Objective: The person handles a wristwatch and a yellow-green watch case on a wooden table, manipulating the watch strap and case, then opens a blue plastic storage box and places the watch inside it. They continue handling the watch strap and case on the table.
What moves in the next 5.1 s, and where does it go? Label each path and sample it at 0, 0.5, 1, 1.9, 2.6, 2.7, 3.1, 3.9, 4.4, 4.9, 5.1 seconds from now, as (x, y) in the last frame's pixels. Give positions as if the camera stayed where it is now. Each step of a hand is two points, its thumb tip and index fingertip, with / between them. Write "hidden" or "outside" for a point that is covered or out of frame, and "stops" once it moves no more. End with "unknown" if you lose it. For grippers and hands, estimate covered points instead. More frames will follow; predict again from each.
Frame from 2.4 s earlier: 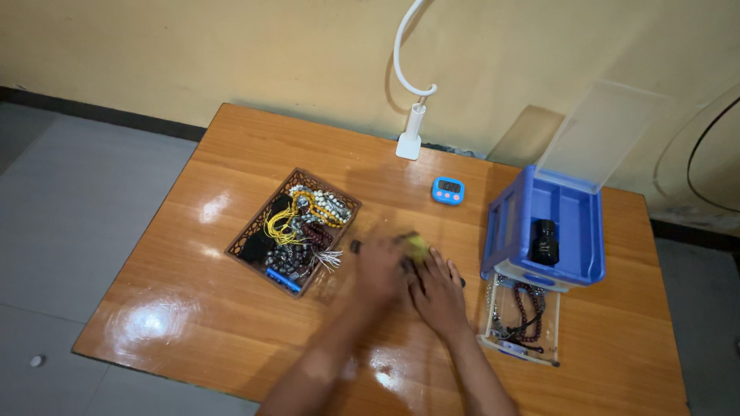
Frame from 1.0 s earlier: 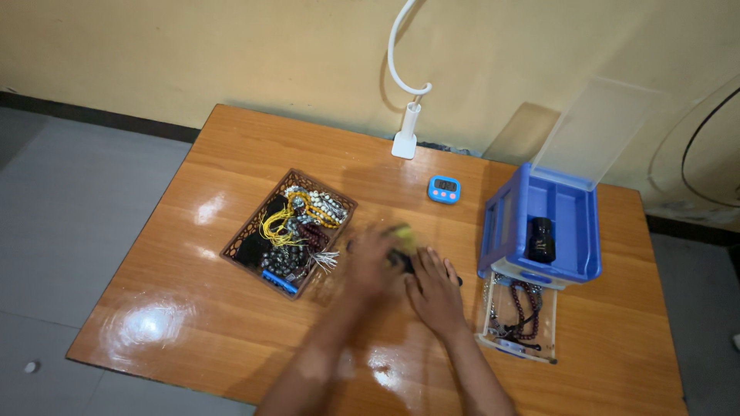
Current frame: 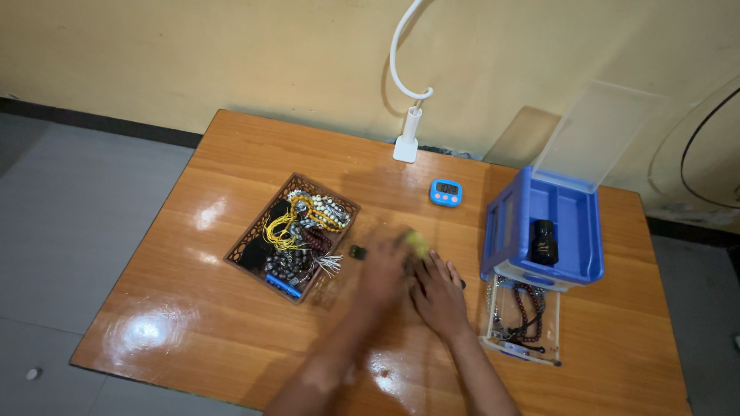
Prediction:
yellow-green and gray cloth: (413, 247) (425, 263) (390, 245) (391, 241) (388, 240) (390, 238) (383, 238) (389, 245) (389, 245) (406, 252) (405, 254)
left hand: (410, 278)/(413, 251) (416, 277)/(419, 259) (396, 259)/(392, 242) (397, 257)/(391, 240) (396, 258)/(391, 241) (395, 257)/(390, 240) (392, 255)/(389, 238) (393, 258)/(393, 240) (392, 262)/(390, 241) (407, 276)/(405, 252) (402, 268)/(404, 244)

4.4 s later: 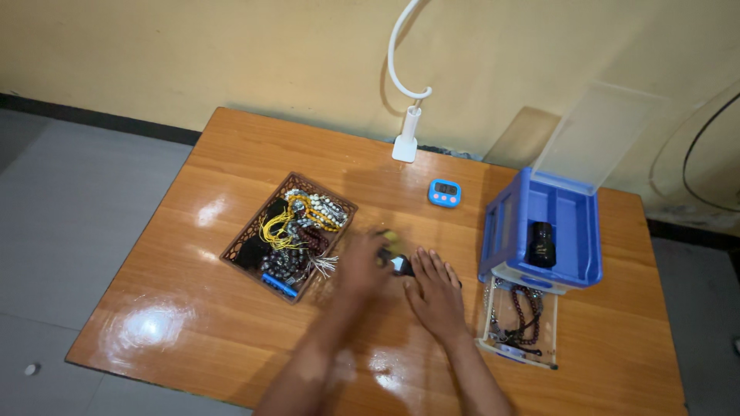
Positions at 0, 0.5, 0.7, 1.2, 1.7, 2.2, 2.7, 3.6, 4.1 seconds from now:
yellow-green and gray cloth: (387, 245) (404, 252) (403, 254) (377, 238) (399, 254) (401, 269) (434, 262) (408, 267) (403, 270)
left hand: (390, 262)/(389, 241) (406, 276)/(403, 252) (401, 268)/(403, 245) (390, 257)/(386, 238) (398, 265)/(393, 244) (406, 251)/(400, 241) (407, 279)/(406, 248) (401, 285)/(402, 258) (399, 289)/(402, 260)
right hand: (408, 283)/(414, 257) (410, 283)/(415, 260) (412, 284)/(415, 260) (409, 282)/(416, 256) (409, 285)/(414, 259) (401, 295)/(429, 244) (423, 274)/(429, 257) (408, 273)/(413, 257) (406, 278)/(410, 260)

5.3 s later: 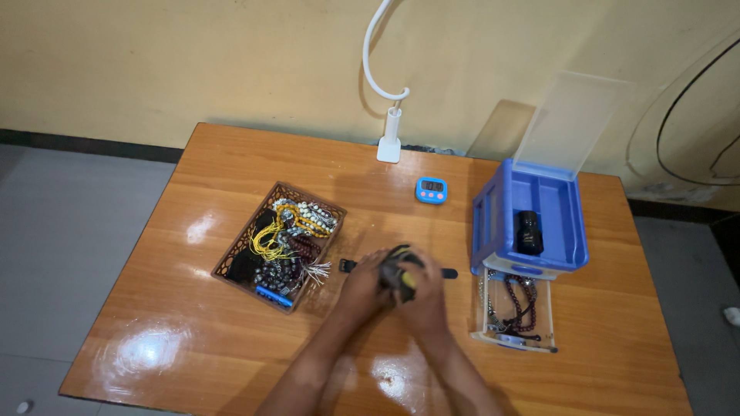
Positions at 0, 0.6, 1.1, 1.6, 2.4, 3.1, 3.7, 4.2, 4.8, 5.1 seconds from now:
yellow-green and gray cloth: (400, 272) (430, 259) (402, 273) (400, 273) (397, 272) (427, 260) (417, 264) (438, 260) (406, 275) (412, 277)
right hand: (399, 283)/(404, 263) (420, 271)/(427, 253) (402, 280)/(408, 261) (400, 282)/(404, 263) (401, 283)/(406, 261) (416, 271)/(423, 252) (410, 279)/(416, 255) (427, 274)/(434, 249) (411, 287)/(411, 263) (407, 282)/(413, 261)

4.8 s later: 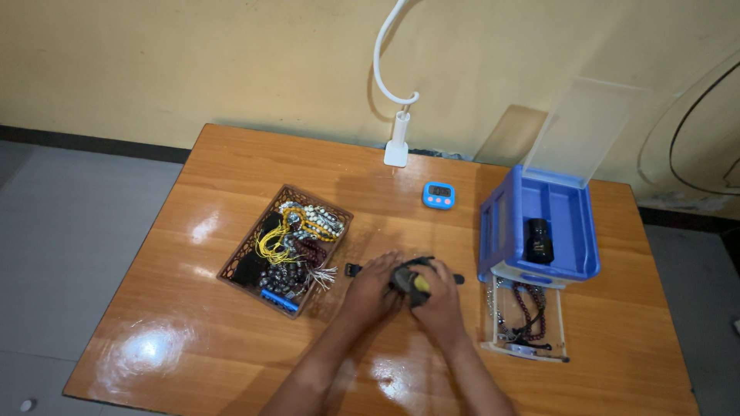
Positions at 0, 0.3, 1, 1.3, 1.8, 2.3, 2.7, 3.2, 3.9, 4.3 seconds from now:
yellow-green and gray cloth: (413, 281) (418, 283) (409, 286) (429, 276) (420, 266) (425, 265) (434, 258) (427, 263) (432, 260) (421, 271)
right hand: (417, 293)/(418, 269) (413, 288)/(420, 267) (410, 298)/(411, 273) (427, 282)/(418, 258) (420, 285)/(416, 267) (417, 284)/(419, 260) (427, 278)/(417, 262) (404, 283)/(421, 270) (425, 278)/(422, 261) (397, 293)/(415, 268)

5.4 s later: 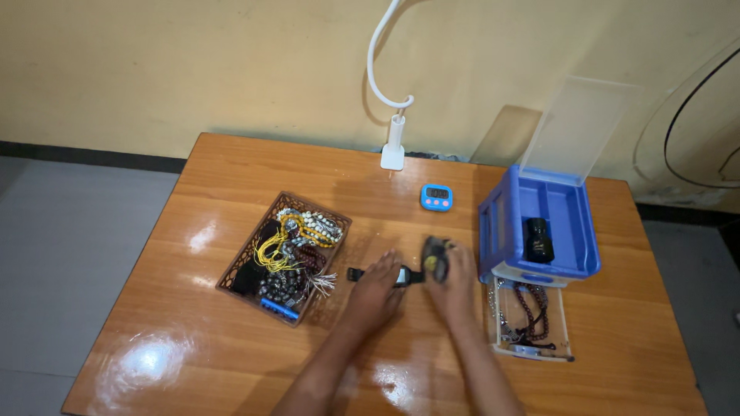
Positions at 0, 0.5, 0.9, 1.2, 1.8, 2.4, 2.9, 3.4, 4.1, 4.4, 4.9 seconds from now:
black wristwatch: (401, 276) (398, 274) (399, 273) (397, 271) (398, 271) (399, 270) (399, 269) (401, 271) (398, 274) (403, 273) (419, 262)
yellow-green and gray cloth: (435, 259) (411, 272) (412, 278) (428, 262) (430, 256) (439, 257) (422, 253) (438, 258) (416, 267) (429, 266) (449, 264)
left hand: (402, 289)/(400, 260) (397, 284)/(393, 253) (393, 288)/(393, 254) (398, 283)/(394, 255) (397, 282)/(395, 256) (397, 282)/(394, 255) (395, 282)/(394, 255) (398, 284)/(395, 257) (400, 289)/(398, 265) (398, 279)/(402, 262) (417, 268)/(420, 265)
right hand: (423, 269)/(435, 248) (410, 280)/(420, 257) (409, 284)/(414, 267) (422, 275)/(428, 245) (422, 267)/(420, 248) (428, 271)/(430, 259) (420, 271)/(420, 261) (427, 271)/(428, 256) (416, 281)/(417, 272) (427, 273)/(430, 263) (445, 268)/(464, 249)

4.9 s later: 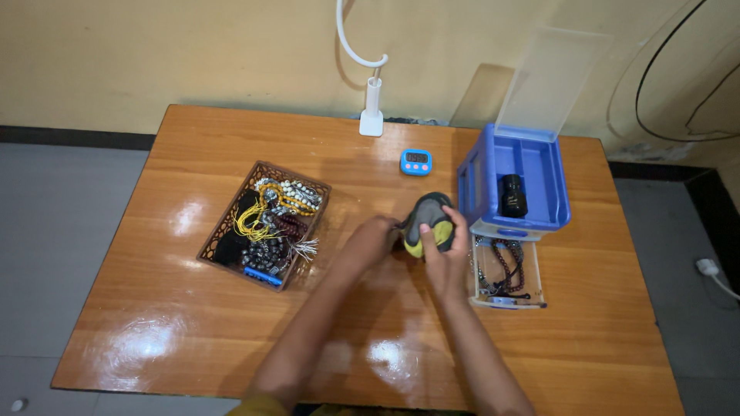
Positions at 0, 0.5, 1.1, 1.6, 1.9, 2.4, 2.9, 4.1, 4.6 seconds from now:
black wristwatch: (399, 226) (378, 246) (384, 245) (395, 244) (390, 243) (393, 240) (386, 240) stops
yellow-green and gray cloth: (428, 225) (408, 240) (415, 232) (379, 237) (400, 237) (381, 232) (367, 231) (396, 241) (374, 229)
left hand: (397, 232)/(401, 229) (374, 249)/(371, 234) (381, 232)/(391, 224) (382, 253)/(382, 217) (400, 256)/(403, 221) (386, 246)/(385, 214) (372, 237)/(370, 214) (393, 266)/(408, 235) (382, 248)/(388, 228)
right hand: (423, 229)/(441, 210) (399, 253)/(413, 230) (414, 232)/(435, 213) (403, 251)/(407, 224) (403, 255)/(406, 226) (403, 248)/(407, 226) (401, 248)/(406, 225) (401, 254)/(404, 225) (398, 247)/(403, 227)

